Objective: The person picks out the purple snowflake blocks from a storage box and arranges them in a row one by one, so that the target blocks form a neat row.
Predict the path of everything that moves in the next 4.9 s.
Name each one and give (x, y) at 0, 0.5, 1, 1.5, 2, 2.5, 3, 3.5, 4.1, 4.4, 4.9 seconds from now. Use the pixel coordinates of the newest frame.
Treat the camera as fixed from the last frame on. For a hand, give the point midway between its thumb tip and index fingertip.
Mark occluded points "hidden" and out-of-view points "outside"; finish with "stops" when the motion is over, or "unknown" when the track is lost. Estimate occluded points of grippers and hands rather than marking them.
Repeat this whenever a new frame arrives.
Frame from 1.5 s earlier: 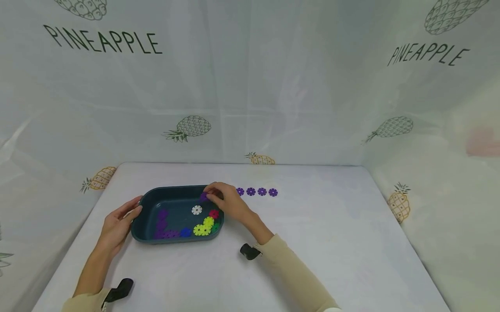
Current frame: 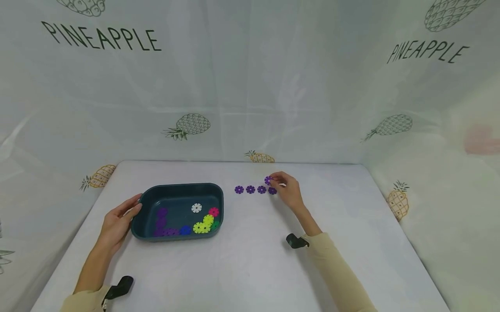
purple snowflake block: (269, 180) (279, 186) (283, 189) stops
right hand: (272, 181) (283, 186) (287, 189) (288, 188) (273, 184) (251, 183) (224, 184) (200, 195) (177, 213) (170, 222) (170, 236)

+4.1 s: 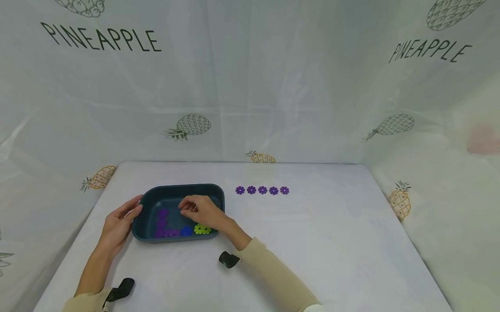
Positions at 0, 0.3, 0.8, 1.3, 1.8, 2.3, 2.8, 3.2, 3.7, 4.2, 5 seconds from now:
purple snowflake block: (175, 232) (175, 232) (175, 232) (177, 227) (190, 210) (208, 194) (231, 187) (250, 183) (274, 183) (289, 187) (295, 191)
right hand: (178, 214) (171, 223) (171, 237) (175, 230) (187, 213) (208, 196) (232, 187) (253, 184) (278, 183) (294, 188) (300, 191)

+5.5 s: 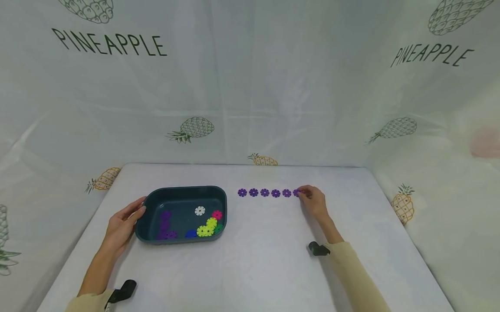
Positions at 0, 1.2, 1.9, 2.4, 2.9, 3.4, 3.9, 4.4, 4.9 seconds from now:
purple snowflake block: (172, 235) (172, 235) (172, 235) (172, 235) (172, 235) (172, 235) (174, 232) (186, 222) (198, 210)
right hand: (302, 193) (256, 185) (215, 192) (190, 206) (171, 221) (165, 237) (171, 237) (182, 224) (195, 211)

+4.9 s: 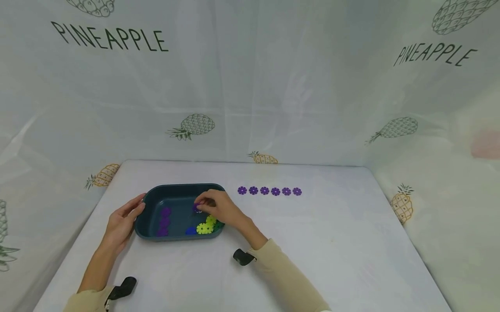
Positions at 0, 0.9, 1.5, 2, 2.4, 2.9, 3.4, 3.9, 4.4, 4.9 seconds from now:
purple snowflake block: (198, 207) (238, 188) (269, 183) (289, 181) (301, 185) (307, 190) stops
right hand: (195, 209) (238, 188) (272, 183) (293, 181) (305, 186) (312, 190) (315, 191) (312, 187) (293, 179) (263, 173)

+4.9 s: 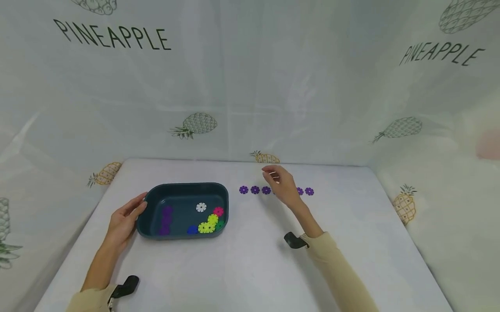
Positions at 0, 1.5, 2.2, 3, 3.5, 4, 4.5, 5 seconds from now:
purple snowflake block: (165, 231) (165, 231) (165, 231) (166, 230) (169, 223) (182, 214) (200, 204) (220, 194)
right hand: (265, 172) (182, 203) (163, 220) (164, 233) (165, 225) (180, 215) (197, 204) (220, 194)

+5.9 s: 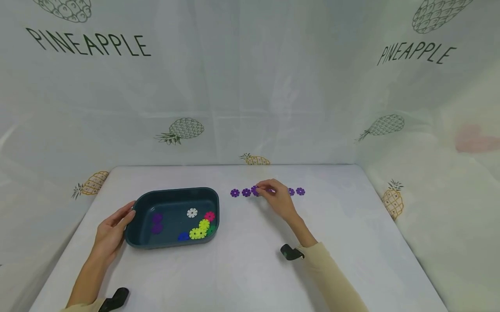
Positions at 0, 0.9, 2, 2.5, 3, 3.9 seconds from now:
purple snowflake block: (255, 189) (294, 187) (310, 191) stops
right hand: (258, 190) (300, 188) (318, 191) (317, 190) (308, 189) (274, 186)

